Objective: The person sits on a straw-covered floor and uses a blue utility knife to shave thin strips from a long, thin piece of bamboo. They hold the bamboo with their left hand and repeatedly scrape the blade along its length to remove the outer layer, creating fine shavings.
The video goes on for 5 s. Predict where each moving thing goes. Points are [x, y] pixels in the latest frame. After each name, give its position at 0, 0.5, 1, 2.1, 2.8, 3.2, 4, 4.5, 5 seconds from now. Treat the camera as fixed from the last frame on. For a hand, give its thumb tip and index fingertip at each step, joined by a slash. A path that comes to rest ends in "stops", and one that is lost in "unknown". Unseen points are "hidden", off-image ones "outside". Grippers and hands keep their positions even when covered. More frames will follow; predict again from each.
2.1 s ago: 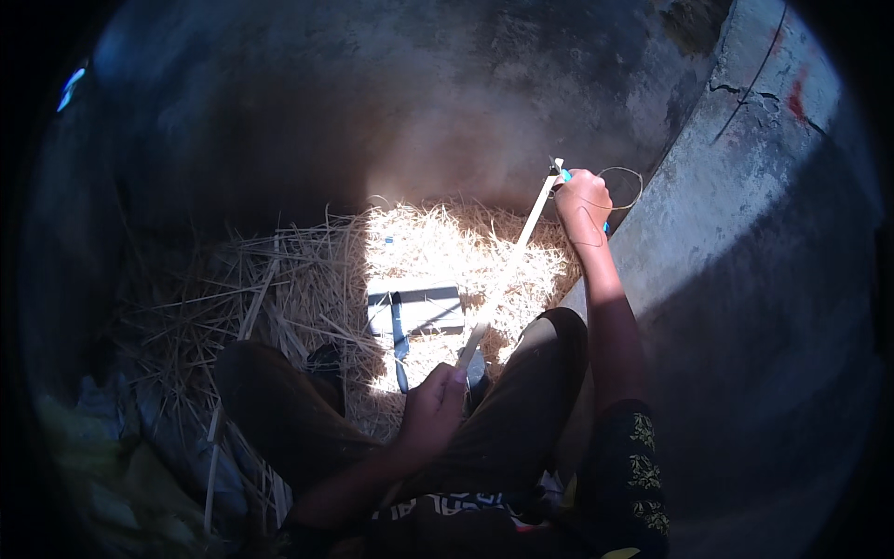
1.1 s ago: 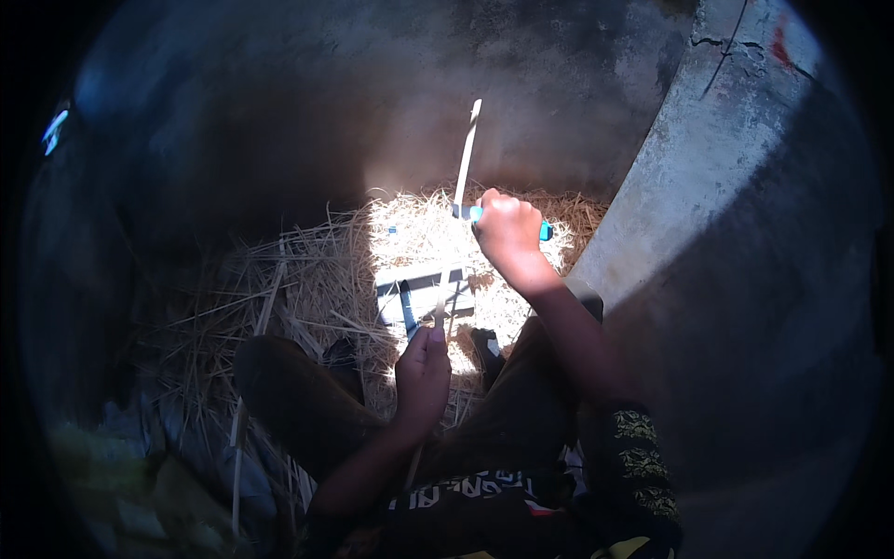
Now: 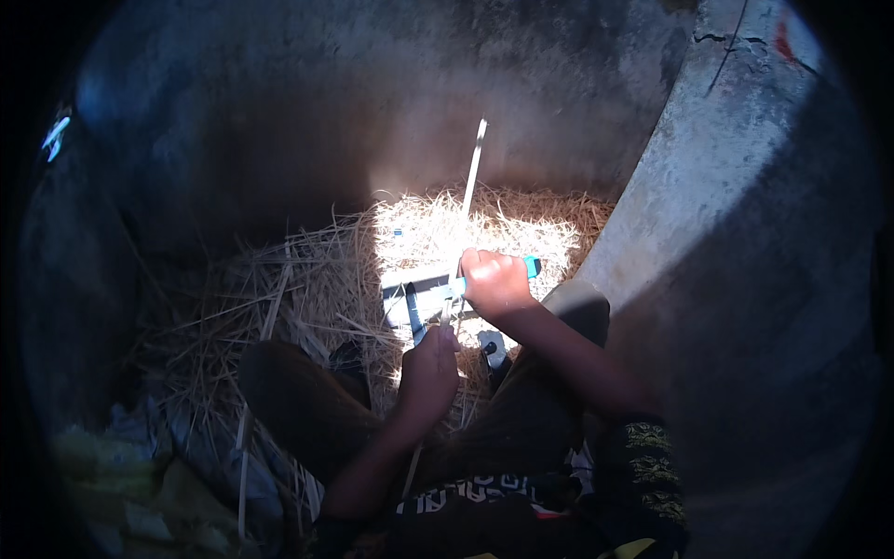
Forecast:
long thin bamboo strip: [447, 310] [439, 310] [458, 336] [453, 312] [463, 312] [450, 329] [410, 330] [403, 326] [400, 324]
blue utility knife: [486, 278] [512, 143] [553, 198] [501, 252] [553, 131] [527, 229] [457, 293] [443, 299] [458, 290]
left hand: [449, 333]/[453, 349] [437, 333]/[445, 357] [454, 353]/[464, 368] [446, 331]/[454, 345] [453, 347]/[457, 363] [448, 349]/[455, 362] [424, 325]/[421, 314] [413, 320]/[415, 322] [412, 320]/[407, 305]
right hand: [470, 263]/[476, 264] [500, 131]/[503, 135] [534, 193]/[537, 195] [485, 244]/[485, 244] [543, 137]/[548, 140] [502, 205]/[501, 219] [442, 307]/[445, 295] [430, 315]/[423, 299] [441, 300]/[432, 284]

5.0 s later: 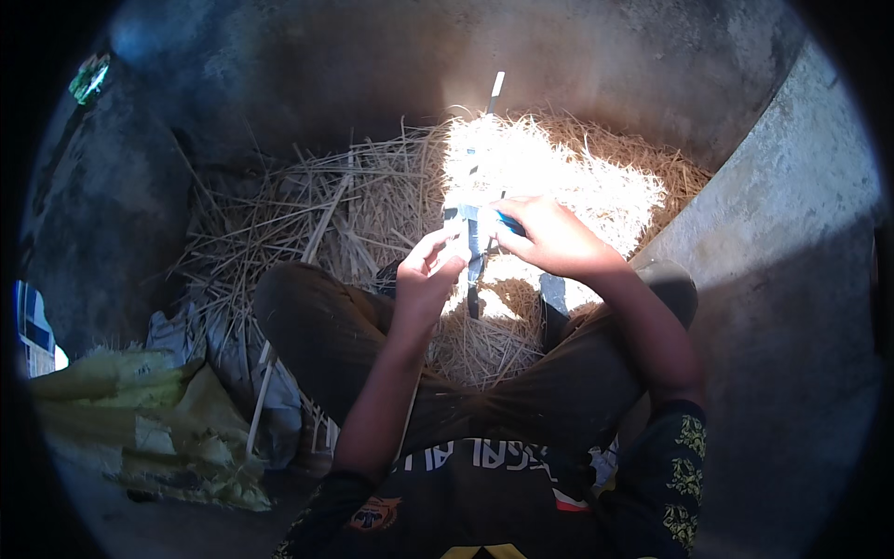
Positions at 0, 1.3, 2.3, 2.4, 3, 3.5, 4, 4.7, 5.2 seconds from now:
long thin bamboo strip: [447, 254] [422, 240] [464, 260] [471, 265] [478, 272] [481, 275] stops
blue utility knife: [520, 226] [461, 227] [508, 272] [511, 275] [516, 272] [517, 279] [512, 275] [505, 264] [502, 266]
left hand: [461, 252]/[459, 234] [429, 235]/[433, 238] [487, 259]/[488, 249] [487, 259]/[490, 253] [496, 265]/[496, 256] [494, 264]/[497, 258] [497, 266]/[498, 261] [506, 269]/[508, 258] [494, 271]/[498, 268]
right hand: [498, 235]/[491, 214] [480, 243]/[493, 242] [521, 291]/[512, 292] [517, 289]/[512, 296] [521, 291]/[522, 292] [523, 292]/[519, 290] [521, 296]/[520, 291] [520, 292]/[520, 281] [517, 294]/[519, 281]

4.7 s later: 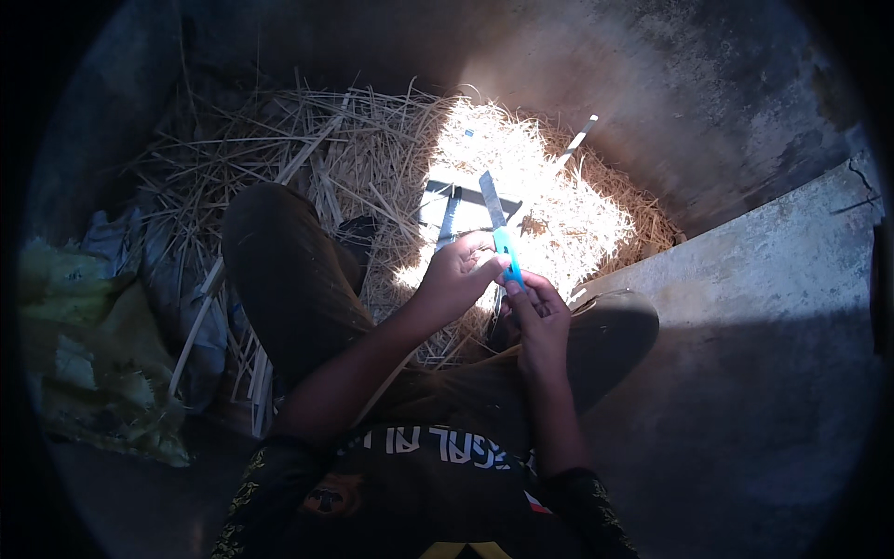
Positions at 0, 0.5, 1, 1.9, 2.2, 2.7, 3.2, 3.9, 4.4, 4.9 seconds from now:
long thin bamboo strip: [483, 263] [479, 262] [476, 245] [486, 250] [488, 254] [494, 258] [499, 271] [512, 271] [527, 279] [518, 284]
blue utility knife: [506, 254] [501, 255] [508, 259] [509, 262] [518, 272] [528, 278] [532, 281] [554, 295] stops
left hand: [510, 260]/[509, 249] [493, 258]/[495, 256] [492, 240]/[490, 239] [510, 261]/[509, 258] [516, 266]/[516, 259] [520, 284]/[526, 269] [522, 300]/[526, 283] [537, 319]/[538, 305] stops
right hand: [513, 286]/[512, 275] [509, 287]/[512, 274] [517, 286]/[513, 279] [519, 300]/[512, 281] [531, 289]/[500, 287] [537, 279]/[514, 298] [552, 274]/[522, 309] [568, 286]/[555, 345] [576, 288]/[533, 314] [572, 286]/[550, 339]

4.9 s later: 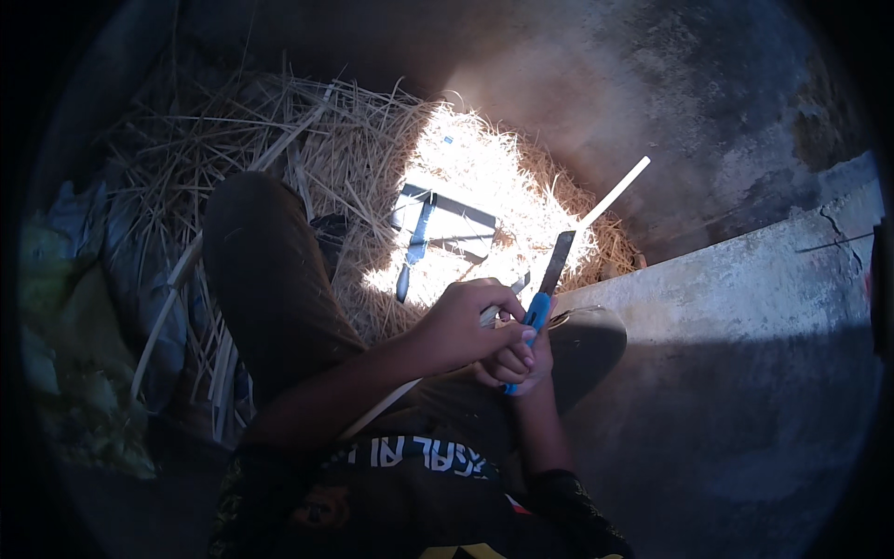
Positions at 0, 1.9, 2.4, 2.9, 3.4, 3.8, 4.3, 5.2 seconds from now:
long thin bamboo strip: [506, 298] [491, 267] [493, 270] [503, 258] [500, 254] [479, 251] [499, 264] [482, 250]
blue utility knife: [538, 312] [508, 317] [512, 321] [511, 319] [512, 318] [513, 318] [515, 317] [537, 297]
left hand: [523, 337]/[519, 322] [499, 286]/[491, 287] [506, 299]/[500, 296] [509, 293]/[506, 294] [502, 289]/[501, 288] [489, 277]/[488, 272] [510, 306]/[512, 296] [483, 266]/[476, 238]
right hand: [555, 302]/[534, 352] [516, 300]/[519, 366] stops

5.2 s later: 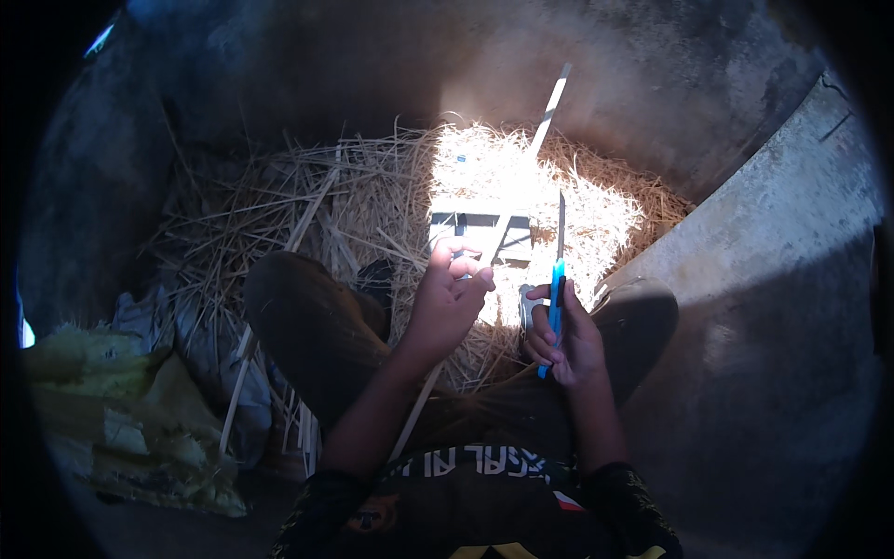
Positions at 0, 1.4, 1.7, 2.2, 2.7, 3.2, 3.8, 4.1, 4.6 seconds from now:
long thin bamboo strip: [486, 260] [473, 258] [472, 258] [462, 259] stops
blue utility knife: [556, 288] [508, 298] [514, 293] [521, 291] [526, 288] [517, 287] [537, 281] [518, 288] [528, 292]
left hand: [490, 275]/[478, 250] [475, 269]/[487, 271] [475, 268]/[486, 268] [469, 262]/[475, 253] [473, 264]/[481, 256] stops
right hand: [578, 281]/[544, 314] [527, 307]/[505, 306] [524, 312]/[508, 298] [532, 311]/[516, 286] [532, 319]/[519, 283] [531, 310]/[524, 271] [548, 299]/[543, 272] [536, 316]/[529, 277] [542, 321]/[552, 262]

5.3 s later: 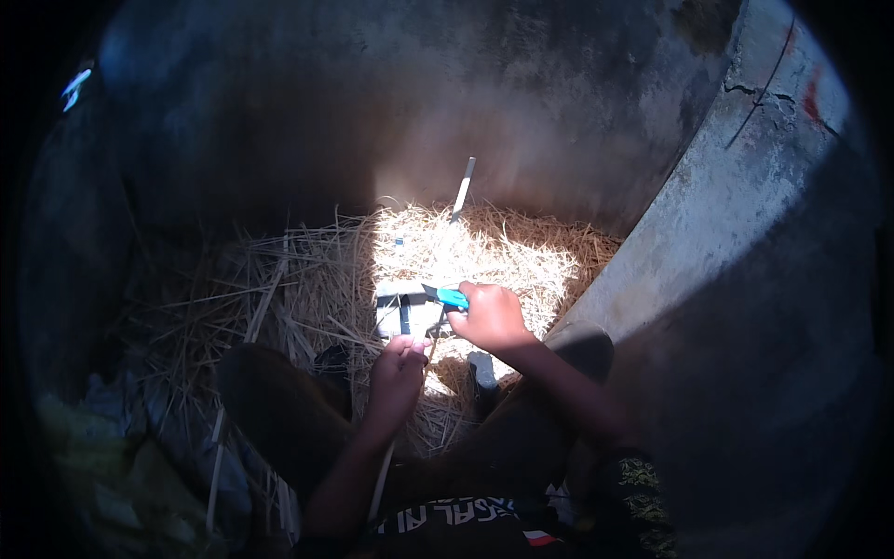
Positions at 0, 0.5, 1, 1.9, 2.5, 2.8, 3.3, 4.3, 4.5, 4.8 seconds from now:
long thin bamboo strip: [416, 335] [428, 336] [441, 356] [445, 358] [427, 351] [439, 347] [440, 364] [430, 351] [437, 362] [429, 358]
blue utility knife: [461, 300] [461, 321] [535, 231] [550, 221] [480, 242] [554, 207] [496, 222] [490, 221] [532, 216] [535, 220]
left hand: [419, 346]/[426, 348] [430, 348]/[427, 346] [439, 364]/[444, 370] [435, 378]/[436, 391] [426, 363]/[424, 390] [428, 363]/[429, 392] [431, 375]/[432, 403] [422, 355]/[425, 386] [430, 374]/[432, 401] [423, 365]/[431, 380]
right hand: [457, 311]/[465, 302] [463, 306]/[466, 303] [528, 239]/[532, 242] [549, 226]/[550, 231] [490, 248]/[493, 246] [542, 215]/[543, 216] [499, 242]/[501, 241] [499, 218]/[500, 222] [531, 225]/[531, 228] [526, 222]/[532, 230]

